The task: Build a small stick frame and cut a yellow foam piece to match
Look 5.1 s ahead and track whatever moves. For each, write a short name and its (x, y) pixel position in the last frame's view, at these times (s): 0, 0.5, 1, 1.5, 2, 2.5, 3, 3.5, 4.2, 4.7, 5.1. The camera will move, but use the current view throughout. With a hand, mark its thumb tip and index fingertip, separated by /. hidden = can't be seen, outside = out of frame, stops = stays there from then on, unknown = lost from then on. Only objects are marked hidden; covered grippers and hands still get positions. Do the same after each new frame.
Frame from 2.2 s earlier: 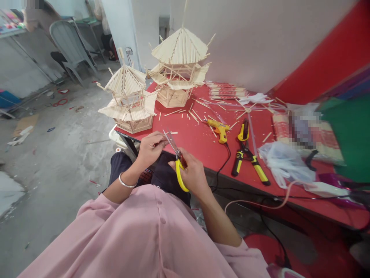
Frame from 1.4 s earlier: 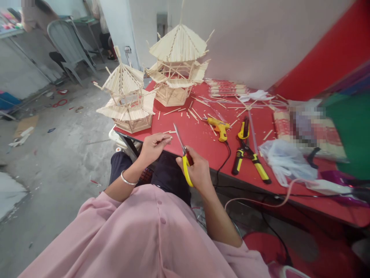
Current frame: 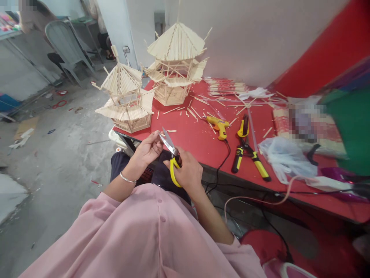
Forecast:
scissors with yellow and red handles: (175, 155) (175, 153) (191, 154) (197, 154) (190, 157) (188, 154) (189, 155) (189, 156) (195, 154) (193, 155) (190, 155)
short wooden stick: (161, 137) (162, 136) (176, 142) (180, 138) stops
short wooden stick: (171, 131) (171, 131) (171, 131) (171, 131) (174, 132) (176, 135) (177, 136) (178, 137) (183, 136) stops
left hand: (177, 135)/(177, 136) (178, 137)/(179, 136) (193, 140)/(190, 143) (186, 134)/(185, 133) (190, 137)/(192, 133) (191, 140)/(195, 141) (194, 141)/(196, 141) (195, 142)/(197, 143) (199, 141)/(196, 141) (198, 140)/(193, 137) (198, 142)/(197, 141)
right hand: (186, 161)/(194, 150) (188, 158)/(196, 148) (202, 158)/(209, 152) (209, 158)/(216, 153) (197, 161)/(205, 151) (195, 159)/(203, 150) (197, 161)/(204, 151) (198, 163)/(202, 154) (204, 160)/(208, 152) (201, 162)/(207, 153) (197, 161)/(207, 151)

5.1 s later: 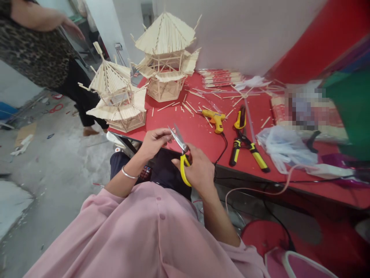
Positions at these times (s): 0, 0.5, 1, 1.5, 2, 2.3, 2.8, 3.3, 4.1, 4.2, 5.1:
scissors with yellow and red handles: (186, 152) (186, 153) (186, 153) (200, 143) (205, 135) stops
short wooden stick: (176, 136) (176, 136) (176, 136) (176, 136) (176, 136) (180, 133) (180, 134) (179, 125) (178, 123) (177, 123) (181, 131)
short wooden stick: (173, 132) (172, 132) (171, 133) (166, 129) (168, 129) (170, 129) (171, 129) (169, 122) stops
left hand: (192, 138)/(192, 137) (192, 140)/(190, 143) (191, 140)/(190, 145) (184, 133)/(185, 135) (189, 128)/(187, 133) (188, 133)/(185, 137) (180, 135)/(183, 137) (183, 128)/(182, 131) (183, 125)/(183, 129) (183, 125)/(183, 129) (192, 131)/(189, 134)
right hand: (193, 158)/(203, 147) (194, 158)/(202, 148) (194, 158)/(202, 147) (213, 149)/(221, 142) (206, 142)/(206, 141) (197, 142)/(199, 144) (201, 140)/(202, 142) (200, 130)/(199, 133) (193, 126)/(193, 128) (193, 126)/(193, 129) (201, 137)/(202, 139)

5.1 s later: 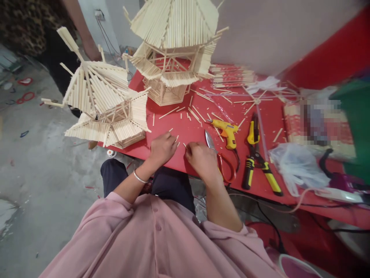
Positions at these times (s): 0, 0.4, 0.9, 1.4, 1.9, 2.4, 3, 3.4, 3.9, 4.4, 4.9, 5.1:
short wooden stick: (185, 145) (173, 133) (175, 133) (175, 132) (174, 132) (175, 132) (176, 136) stops
short wooden stick: (176, 138) hidden hidden hidden hidden (167, 141) (166, 141) stops
tiny wooden stick piece: (181, 115) (181, 115) (181, 115) (181, 115) (181, 115) (181, 115) (181, 115) (181, 115) (181, 115) (181, 115) (182, 121) (176, 134)
left hand: (196, 143)/(192, 145) (198, 148)/(193, 147) (194, 149)/(190, 154) (192, 153)/(189, 155) (185, 142)/(185, 142) (183, 139)/(182, 140) (189, 142)/(184, 136) (194, 144)/(188, 140) (192, 145)/(188, 141) (179, 143)/(186, 141) (179, 145)/(182, 145) (177, 146)/(177, 148)
right hand: (208, 151)/(208, 151) (197, 136)/(195, 138) (199, 136)/(196, 138) (198, 136)/(195, 138) (197, 136)/(195, 138) (199, 136)/(195, 139) (200, 145)/(199, 140) (198, 143)/(194, 143) (197, 142)/(194, 142) (206, 125)/(204, 126) (202, 123)/(205, 124) (193, 133)/(196, 139)

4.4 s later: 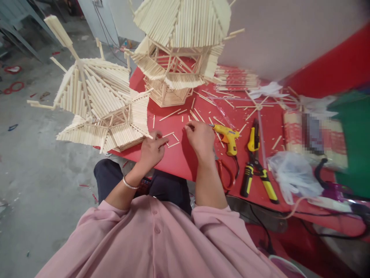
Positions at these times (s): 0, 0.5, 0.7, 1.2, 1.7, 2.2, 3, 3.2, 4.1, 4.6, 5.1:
tiny wooden stick piece: (183, 119) (182, 124) (176, 137) hidden hidden hidden (169, 142) stops
left hand: (178, 145)/(186, 144) (178, 148)/(181, 148) (176, 149)/(176, 151) (177, 131)/(181, 132) (183, 143)/(187, 142) (183, 144)/(187, 145) (181, 140)/(184, 140) (181, 140)/(184, 140) (181, 140)/(183, 140) (184, 143)/(186, 144) (186, 136)/(187, 138)
right hand: (207, 129)/(205, 129) (203, 126)/(205, 127) (194, 136)/(196, 142) (208, 126)/(207, 127) (207, 120)/(207, 122) (194, 136)/(196, 139) (204, 129)/(205, 130) (206, 124)/(205, 125) (193, 140)/(194, 141) (198, 143)/(196, 144) (194, 152)/(189, 146)

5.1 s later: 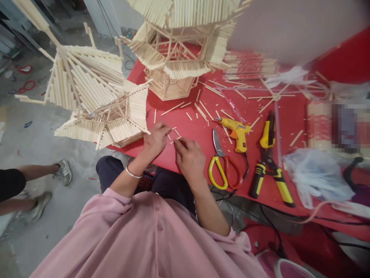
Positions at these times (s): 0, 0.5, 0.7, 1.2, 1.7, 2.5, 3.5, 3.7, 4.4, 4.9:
yellow hot glue gun: (237, 130) (237, 130) (237, 130) (237, 130) (237, 130) (237, 130) (237, 130) (236, 128) (211, 124) (203, 127)
left hand: (188, 131)/(189, 134) (187, 132)/(190, 133) (189, 133)/(191, 133) (189, 133)/(190, 134) (187, 138)/(191, 138) (186, 139)/(191, 140) (185, 133)/(187, 134) (187, 131)/(187, 133) (189, 134)/(188, 136) (189, 134)/(188, 136)
right hand: (196, 148)/(191, 142) (195, 148)/(191, 140) (196, 148)/(192, 141) (197, 148)/(192, 140) (202, 139)/(199, 138) (196, 132)/(197, 134) (262, 151)/(274, 144) (253, 142)/(258, 137) (218, 141)/(234, 133) (214, 138)/(226, 132)

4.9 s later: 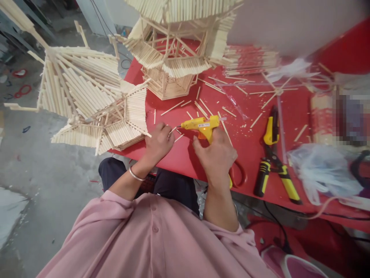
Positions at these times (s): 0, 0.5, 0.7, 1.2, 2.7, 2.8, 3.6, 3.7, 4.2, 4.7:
yellow hot glue gun: (203, 127) (205, 130) (205, 131) (205, 128) (202, 122) (197, 119) (192, 125) (198, 130) (193, 133) (197, 139)
short wooden stick: (173, 130) (172, 130) (172, 130) (173, 129) (162, 128) stops
short wooden stick: (170, 138) (170, 138) (170, 138) hidden hidden hidden (161, 126) (160, 128) (165, 141) (162, 142)
left hand: (189, 134)/(188, 136) (181, 141)/(186, 135) (182, 138)/(185, 137) (187, 134)/(187, 133) (184, 129)/(185, 129) (182, 128)/(186, 125) (182, 129)/(186, 128) (185, 130)/(187, 128) (192, 141)/(189, 142) (186, 144)/(185, 142)
right hand: (215, 138)/(228, 131) (213, 143)/(227, 137) (213, 143)/(226, 136) (214, 140)/(226, 132) (216, 137)/(220, 139) (207, 133)/(214, 133) (208, 136)/(215, 133) (217, 142)/(223, 137) (211, 143)/(217, 142) (213, 147)/(221, 147)

